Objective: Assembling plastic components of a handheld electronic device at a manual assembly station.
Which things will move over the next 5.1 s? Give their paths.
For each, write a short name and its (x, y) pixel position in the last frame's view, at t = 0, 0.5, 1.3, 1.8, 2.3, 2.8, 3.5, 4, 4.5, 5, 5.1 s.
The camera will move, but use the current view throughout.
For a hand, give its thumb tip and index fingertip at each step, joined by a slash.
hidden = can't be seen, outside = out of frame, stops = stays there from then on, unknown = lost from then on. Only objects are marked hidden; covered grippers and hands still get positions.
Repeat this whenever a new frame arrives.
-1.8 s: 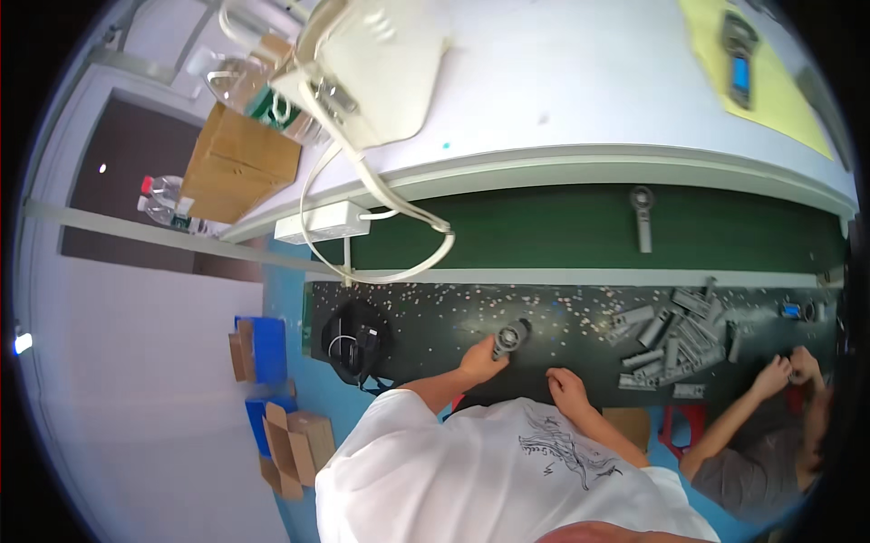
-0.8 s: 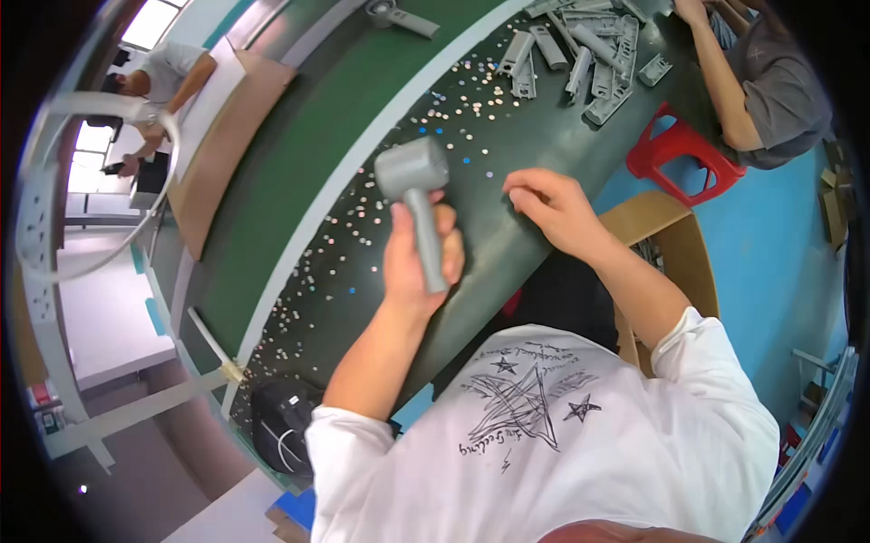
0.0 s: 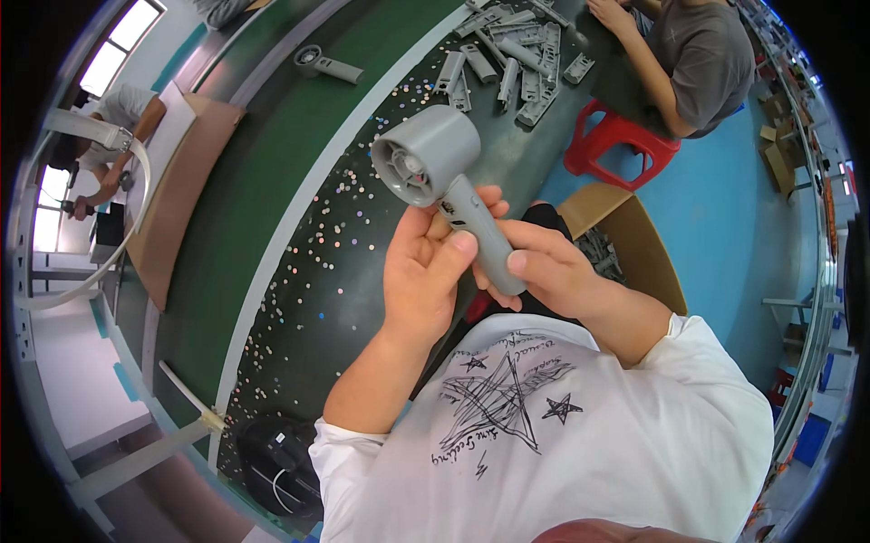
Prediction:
gray handheld fan: (451, 190) (455, 207) (491, 291) (487, 314) (477, 337) (453, 297) (462, 282) (489, 313) (489, 318) (506, 308) (507, 310)
left hand: (462, 230)/(457, 176) (478, 245)/(479, 194) (514, 241)/(477, 251) (478, 283)/(475, 260) (448, 276)/(467, 287) (438, 288)/(415, 245) (492, 312)/(479, 279) (506, 347)/(508, 325) (506, 349)/(510, 336) (522, 345)/(515, 331) (522, 347)/(514, 333)
right hand: (508, 255)/(462, 243) (527, 241)/(482, 256) (489, 332)/(492, 339) (498, 325)/(502, 356) (491, 336)/(509, 372) (500, 341)/(488, 314) (511, 333)/(486, 308) (523, 363)/(513, 336) (525, 365)/(516, 337) (527, 327)/(507, 317) (532, 314)/(513, 309)

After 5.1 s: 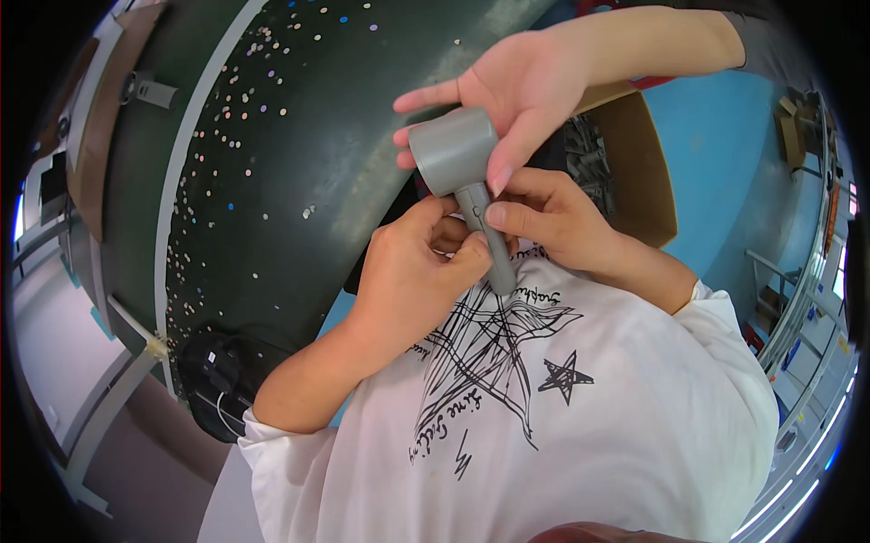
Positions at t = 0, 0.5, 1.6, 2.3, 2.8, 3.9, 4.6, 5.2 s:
gray handheld fan: (145, 90) (145, 90) (145, 90) (145, 90) (145, 90) (145, 90) (97, 128) (90, 82)
gray handheld fan: hidden hidden hidden hidden hidden hidden outside (101, 61)
left hand: (479, 240)/(470, 219) (464, 160)/(471, 167) (361, 158)/(368, 146) (389, 141)/(384, 139) (378, 150)/(375, 149) (421, 149)/(424, 141) (124, 113)/(129, 126) (186, 64)/(199, 68)
right hand: (496, 195)/(469, 186) (575, 71)/(563, 29) unknown

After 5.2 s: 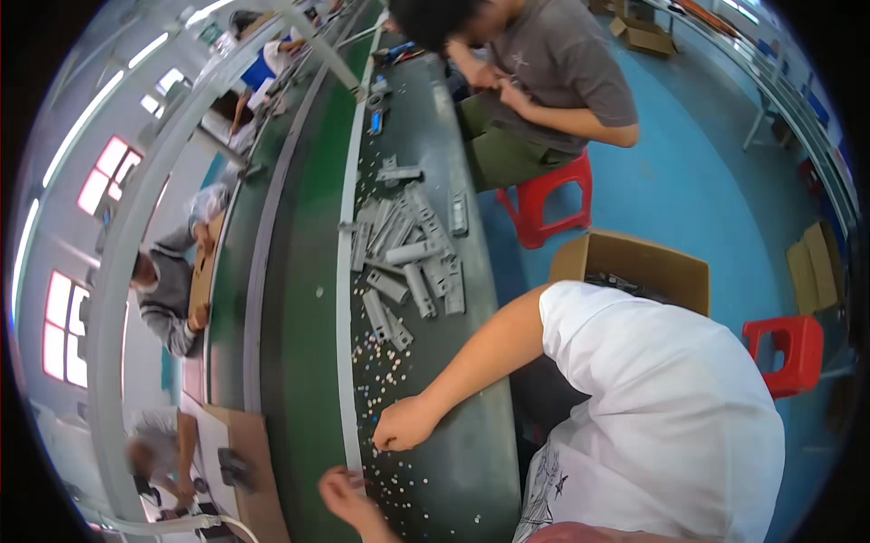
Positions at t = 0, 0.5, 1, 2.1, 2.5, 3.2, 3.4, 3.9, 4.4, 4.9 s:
left hand: (332, 475)/(340, 472) (450, 468)/(448, 473) (448, 470)/(447, 472) (453, 467)/(454, 468) (453, 466)/(454, 469) (451, 467)/(452, 471) (452, 463)/(453, 469) (453, 454)/(451, 457) (486, 419)/(485, 417) (494, 416)/(491, 416)
right hand: (393, 446)/(396, 449) (386, 447)/(384, 450) (394, 454)/(391, 454) (384, 444)/(380, 447) (385, 442)/(380, 446) (384, 442)/(379, 447) (385, 440)/(381, 444) (390, 434)/(385, 436) (403, 410)/(396, 408) (396, 502)/(393, 501)

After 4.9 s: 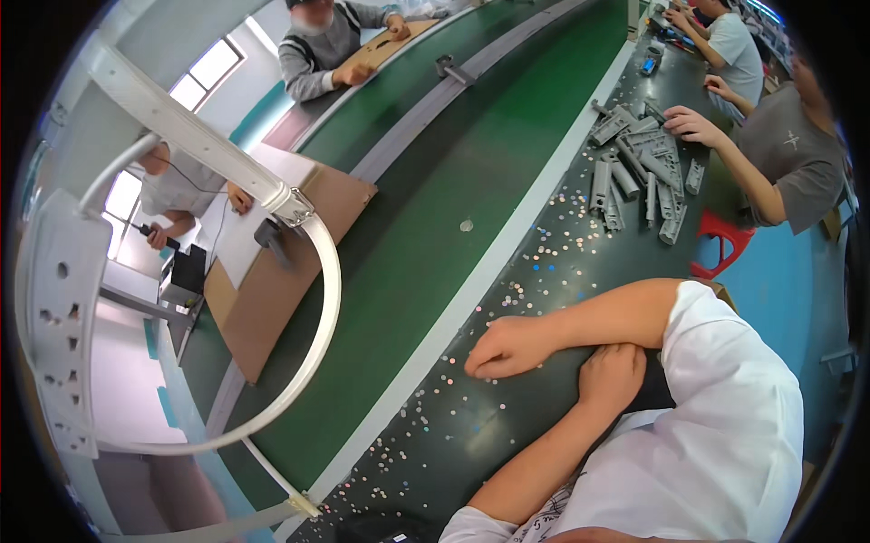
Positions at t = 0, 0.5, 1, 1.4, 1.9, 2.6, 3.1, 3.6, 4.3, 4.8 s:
left hand: (634, 349)/(626, 348) (635, 354)/(628, 355) (640, 360)/(620, 378) (642, 362)/(622, 381) (647, 359)/(628, 378) (645, 359)/(626, 378) (643, 361)/(624, 381) (645, 359)/(628, 377) (642, 359)/(623, 379) (638, 366)/(620, 384)
right hand: (483, 372)/(475, 370) (484, 376)/(476, 378) (478, 384)/(490, 381) (480, 386)/(486, 386) stops

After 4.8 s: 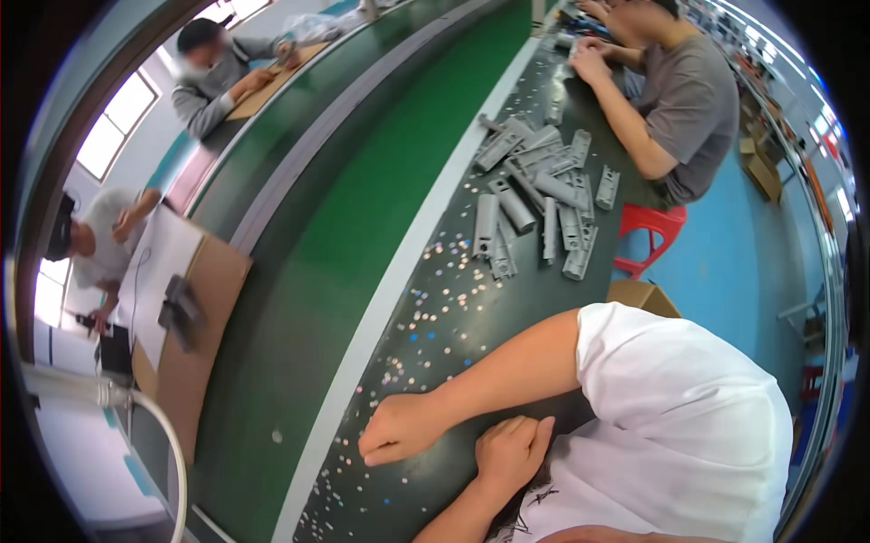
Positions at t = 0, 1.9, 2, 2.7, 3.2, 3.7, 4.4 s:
right hand: (371, 461)/(379, 454) (383, 457)/(386, 453) (383, 457)/(385, 454) (386, 454)/(387, 449) (386, 451)/(385, 446) (386, 454)/(385, 449) (384, 459)/(384, 455)

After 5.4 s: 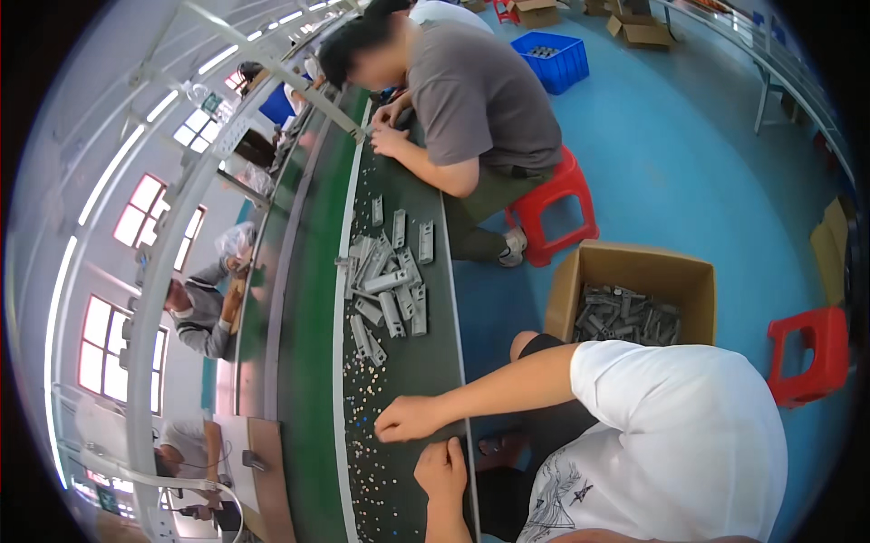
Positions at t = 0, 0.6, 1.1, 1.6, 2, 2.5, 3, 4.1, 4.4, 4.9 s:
left hand: (458, 440)/(455, 446) (496, 514)/(479, 515) (504, 529)/(491, 531) (544, 532)/(535, 530) (570, 449)/(559, 447) (564, 442)/(566, 432) (558, 440)/(539, 419) (525, 446)/(536, 441) stops
right hand: (383, 439)/(387, 440) (398, 409)/(395, 411) (402, 406)/(398, 404) (406, 399)/(404, 399) (417, 396)/(418, 394) (386, 522)/(384, 520) (378, 525)/(381, 525) (382, 537)/(389, 538) stops

